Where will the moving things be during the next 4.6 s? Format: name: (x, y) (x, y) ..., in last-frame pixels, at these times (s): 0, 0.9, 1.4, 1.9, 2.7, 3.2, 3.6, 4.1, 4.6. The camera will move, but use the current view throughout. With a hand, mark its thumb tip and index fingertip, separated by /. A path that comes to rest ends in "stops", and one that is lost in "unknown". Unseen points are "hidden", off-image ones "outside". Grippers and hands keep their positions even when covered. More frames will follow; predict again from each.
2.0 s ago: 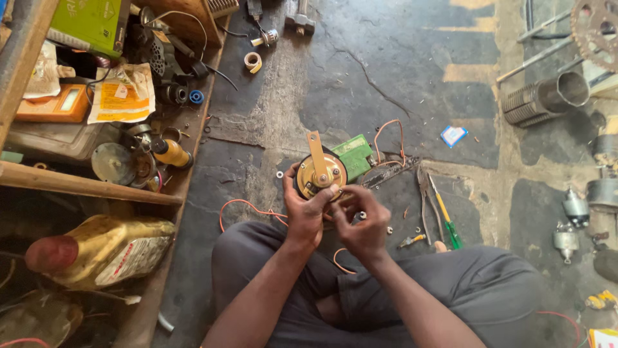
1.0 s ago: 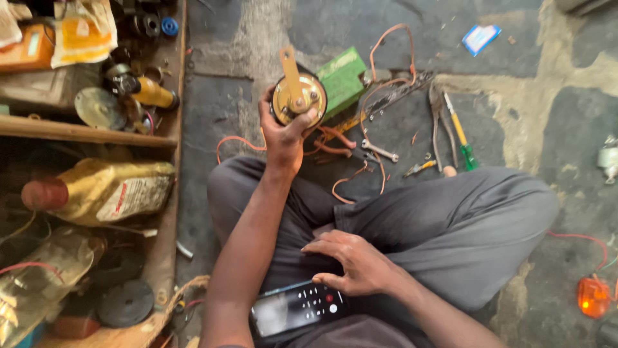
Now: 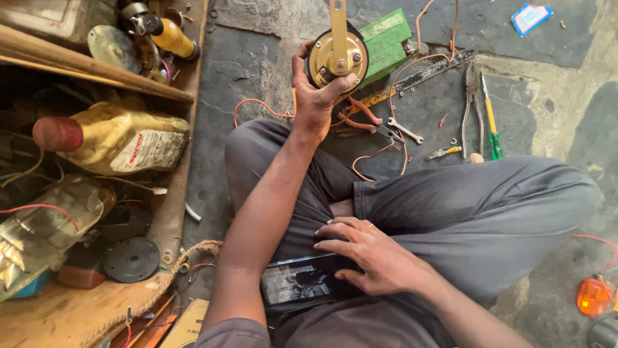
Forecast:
round brass vehicle horn with bracket: (338, 59) (339, 62) (352, 68) (349, 70) (346, 65) stops
left hand: (350, 79)/(318, 43) (352, 81)/(320, 43) (366, 86)/(336, 49) (361, 86)/(331, 48) (359, 83)/(328, 45) stops
right hand: (340, 279)/(317, 246) (340, 280)/(321, 253) (341, 268)/(335, 254) (363, 292)/(332, 252) (346, 303)/(324, 250) (331, 300)/(308, 251) (311, 300)/(299, 245) (288, 287)/(285, 244) (326, 261)/(329, 242)

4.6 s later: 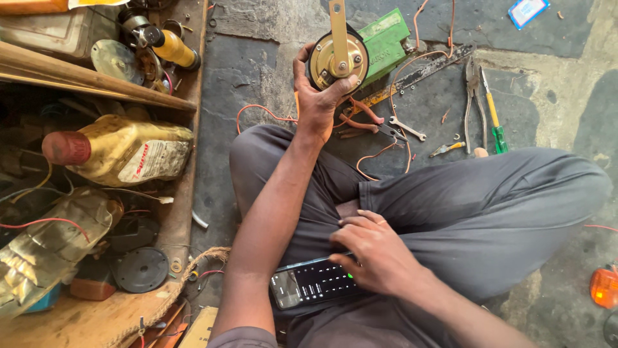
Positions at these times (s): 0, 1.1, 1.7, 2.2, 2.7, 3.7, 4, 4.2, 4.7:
round brass vehicle horn with bracket: (339, 61) (359, 69) (383, 84) (386, 79) (390, 85) (355, 91) (388, 91) (390, 84) (375, 77)
left hand: (353, 80)/(319, 45) (372, 85)/(344, 49) (389, 102)/(373, 59) (394, 96)/(375, 53) (399, 100)/(380, 62) (420, 113)/(419, 71) (393, 105)/(387, 63) (391, 103)/(385, 53) (368, 90)/(379, 54)
right hand: (333, 260)/(335, 241) (415, 211)/(406, 187) (434, 132)/(428, 126) (424, 153)/(420, 151) (425, 151)/(431, 149) (392, 135)/(389, 121) (438, 100)/(435, 88) (441, 87)/(438, 80) (436, 79)/(434, 74)

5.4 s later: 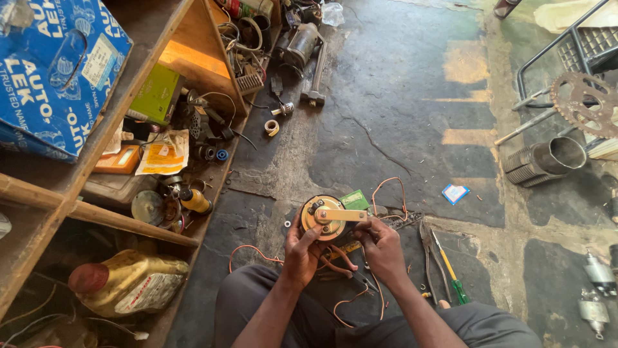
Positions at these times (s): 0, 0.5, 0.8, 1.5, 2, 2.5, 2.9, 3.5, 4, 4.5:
round brass vehicle horn with bracket: (323, 217) (321, 219) (327, 224) (329, 228) (317, 222) (305, 227) (312, 228) stops
left hand: (318, 226)/(315, 206) (323, 231)/(310, 207) (332, 237)/(312, 209) (335, 242)/(313, 213) (321, 239)/(303, 203) (310, 241)/(289, 209) (320, 242)/(299, 209) (325, 236)/(306, 206) stops
right hand: (358, 233)/(356, 228) (355, 239)/(355, 230) (350, 236)/(358, 225) (350, 236)/(357, 222) (353, 234)/(352, 225) (371, 244)/(373, 238) (369, 247)/(370, 241) (361, 246)/(363, 244) (340, 243)/(345, 234) (340, 242)/(342, 234)

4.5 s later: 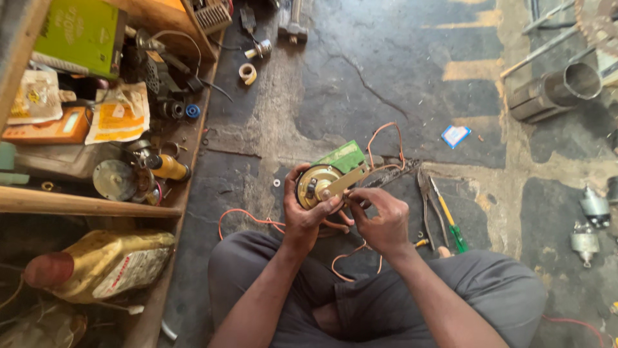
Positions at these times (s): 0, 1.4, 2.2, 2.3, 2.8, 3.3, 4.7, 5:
round brass vehicle horn with bracket: (321, 189) (306, 190) (314, 181) (317, 184) (324, 193) (326, 196) (325, 199) (323, 200)
small metal nut: (346, 196) (329, 196) (339, 189) (341, 192) (348, 203) (351, 201) (349, 208) (347, 207)
left hand: (335, 199)/(311, 165) (319, 198)/(298, 173) (327, 193)/(303, 159) (328, 196)/(305, 160) (333, 205)/(311, 170) (337, 207)/(315, 171) (336, 213)/(313, 176) (336, 213)/(312, 176)
right hand: (349, 202)/(351, 193) (335, 198)/(334, 195) (344, 198)/(344, 189) (346, 198)/(346, 190) (349, 209)/(353, 198) (353, 208)/(354, 199) (353, 214)/(353, 203) (351, 215)/(352, 202)

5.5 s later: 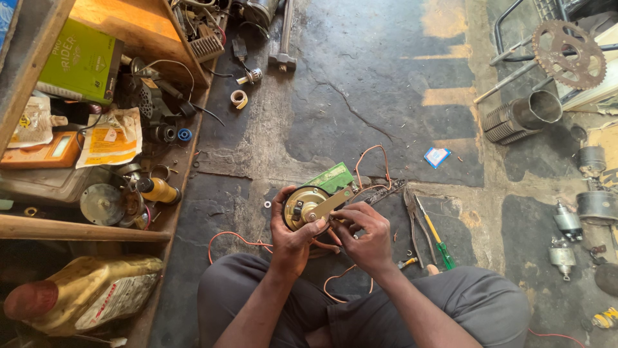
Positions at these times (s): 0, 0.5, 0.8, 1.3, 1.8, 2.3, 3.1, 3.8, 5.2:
round brass vehicle horn with bracket: (308, 211) (307, 209) (307, 210) (299, 207) (289, 203) (294, 206) (286, 202) (310, 206) (304, 206)
left hand: (320, 223)/(296, 188) (320, 222)/(295, 189) (319, 223)/(295, 188) (308, 216)/(284, 185) (300, 212)/(271, 183) (308, 216)/(281, 183) (301, 211)/(275, 179) (324, 221)/(299, 184) (317, 216)/(291, 185)
right hand: (335, 223)/(333, 210) (336, 223)/(334, 210) (333, 223)/(337, 212) (330, 231)/(332, 216) (309, 266)/(303, 262) (297, 265)/(289, 256) (355, 266)/(350, 255) (339, 217)/(339, 208) (336, 227)/(340, 208)

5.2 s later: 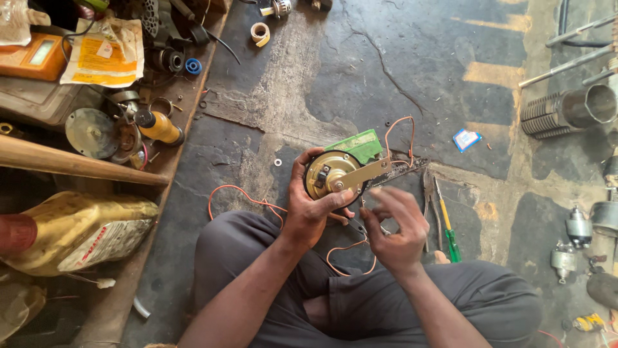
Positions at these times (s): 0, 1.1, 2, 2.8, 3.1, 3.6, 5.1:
round brass vehicle horn with bracket: (333, 178) (344, 186) (342, 187) (341, 185) (311, 168) (333, 176) (364, 219)
left hand: (346, 194)/(322, 151) (359, 205)/(337, 159) (355, 206)/(334, 160) (356, 201)/(330, 159) (321, 181)/(297, 141) (345, 196)/(318, 150) (371, 225)/(373, 199)
right hand: (362, 209)/(373, 191) (369, 206)/(385, 192) (368, 206)/(373, 198) (379, 198)/(383, 194) (407, 186)/(412, 181) (384, 193)/(390, 184) (384, 213)/(394, 201)

